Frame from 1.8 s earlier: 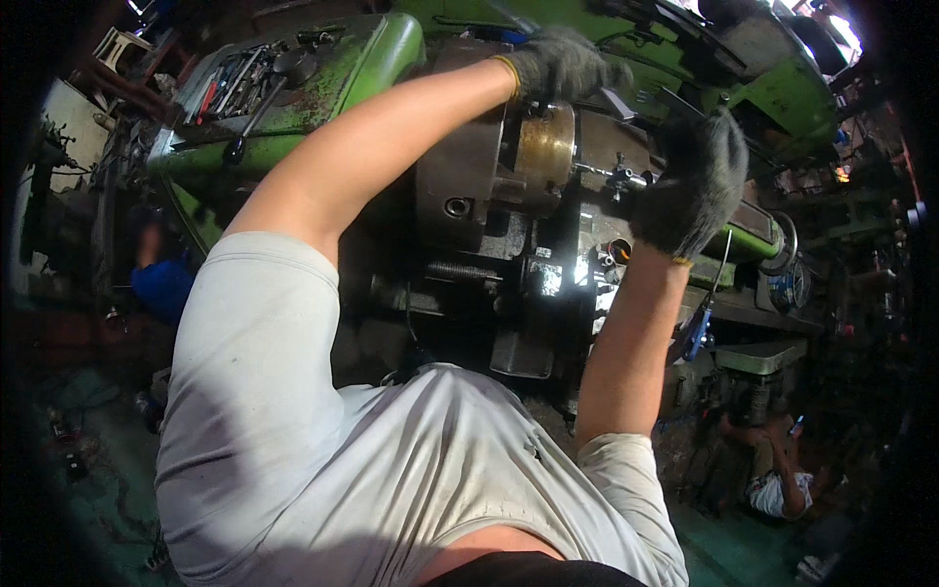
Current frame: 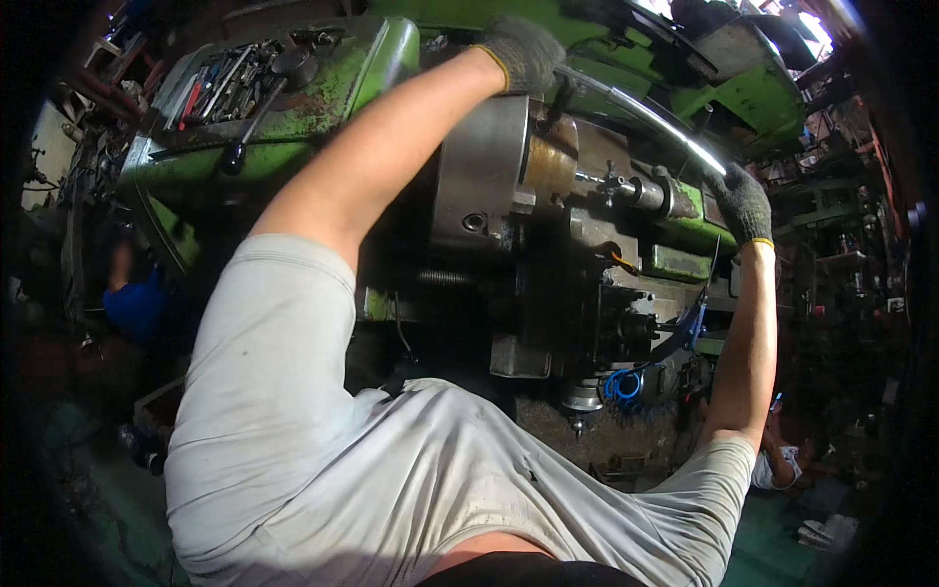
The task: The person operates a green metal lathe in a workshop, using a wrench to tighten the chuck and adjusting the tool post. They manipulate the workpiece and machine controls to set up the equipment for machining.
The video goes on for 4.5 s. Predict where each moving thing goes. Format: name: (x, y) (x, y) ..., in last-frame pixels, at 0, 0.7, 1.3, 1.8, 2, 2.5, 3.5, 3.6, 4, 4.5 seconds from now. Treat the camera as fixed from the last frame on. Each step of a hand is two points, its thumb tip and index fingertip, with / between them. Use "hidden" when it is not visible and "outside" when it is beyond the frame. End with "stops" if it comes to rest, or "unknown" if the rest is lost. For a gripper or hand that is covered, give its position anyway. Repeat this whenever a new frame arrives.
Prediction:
long steel chuck wrench: (646, 113) (639, 118) (653, 129) (657, 136) (657, 138) (692, 134) (280, 346) (289, 340) hidden hidden
left hand: (550, 76)/(547, 67) (547, 84)/(548, 76) (560, 73)/(557, 68) (565, 76)/(562, 72) (564, 75)/(557, 71) (600, 137)/(596, 126) (322, 340)/(315, 338) (329, 331)/(315, 327) (345, 313)/(335, 310) (358, 292)/(350, 289)
right hand: (712, 170)/(728, 182) (700, 186)/(724, 197) (709, 193)/(730, 210) (705, 201)/(723, 208) (700, 199)/(720, 210) (768, 179)/(784, 167) (725, 379)/(733, 379) (716, 388)/(723, 388) (683, 457)/(690, 456) (708, 373)/(712, 370)

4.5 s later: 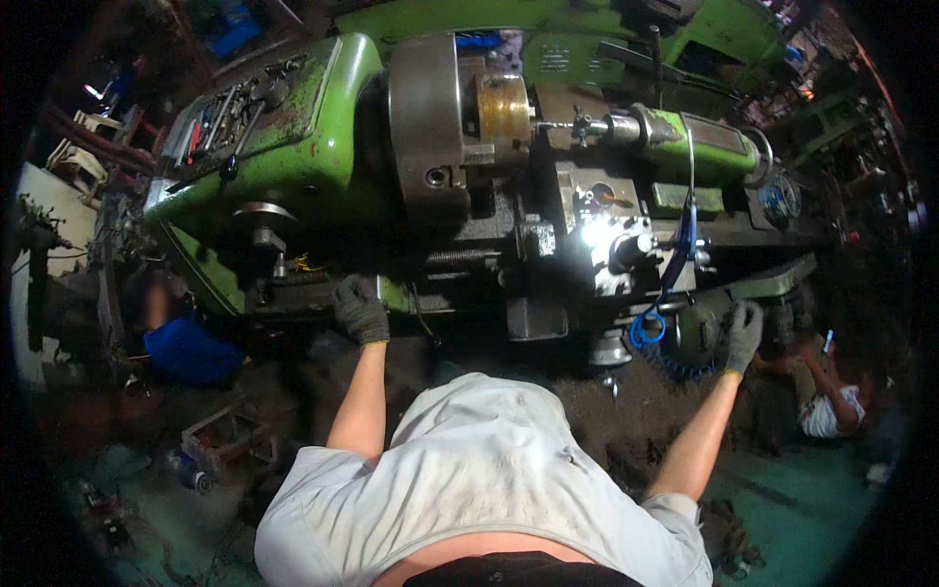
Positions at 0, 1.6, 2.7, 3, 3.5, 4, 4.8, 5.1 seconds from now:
lathe chuck with brass-colored front: (452, 117) (429, 131) (443, 120) (440, 114) (449, 138) stops
gear lever with black knob: (244, 139) (244, 139) (244, 139) (244, 139) (240, 143) (251, 139) (276, 129) (276, 129)
left hand: (364, 281)/(358, 280) (411, 46)/(406, 52) (455, 189)/(371, 167) (448, 185)/(368, 159) (249, 138)/(240, 151) (338, 174)/(311, 171) (423, 296)/(434, 302) (429, 297)/(419, 292)

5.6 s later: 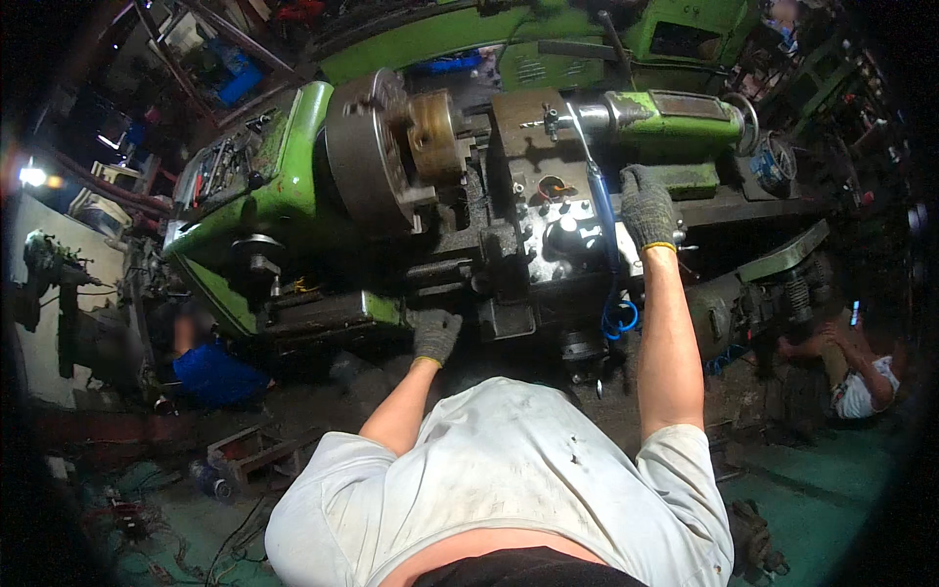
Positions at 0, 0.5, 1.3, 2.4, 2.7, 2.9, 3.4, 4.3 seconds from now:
small round oil cup: (552, 188) (552, 188) (552, 188) (543, 179) (539, 181) (534, 179) (531, 176) (504, 151)
small yellow-handled brush: (566, 192) (566, 192) (566, 192) (559, 169) (551, 175) (547, 169) (544, 162) (516, 137)
left hand: (457, 318)/(450, 322) (463, 304)/(454, 297) (519, 204)/(527, 176) (551, 195)/(547, 170) (551, 195)/(544, 171) (547, 192)/(534, 169) (545, 193)/(530, 163) (517, 169)/(508, 150)
right hand: (628, 174)/(630, 171) (619, 184)/(615, 179) (614, 205)/(594, 172) (579, 194)/(564, 174) (577, 184)/(568, 172) (578, 175)/(574, 159) (576, 151)/(575, 137) (539, 119)/(538, 107)

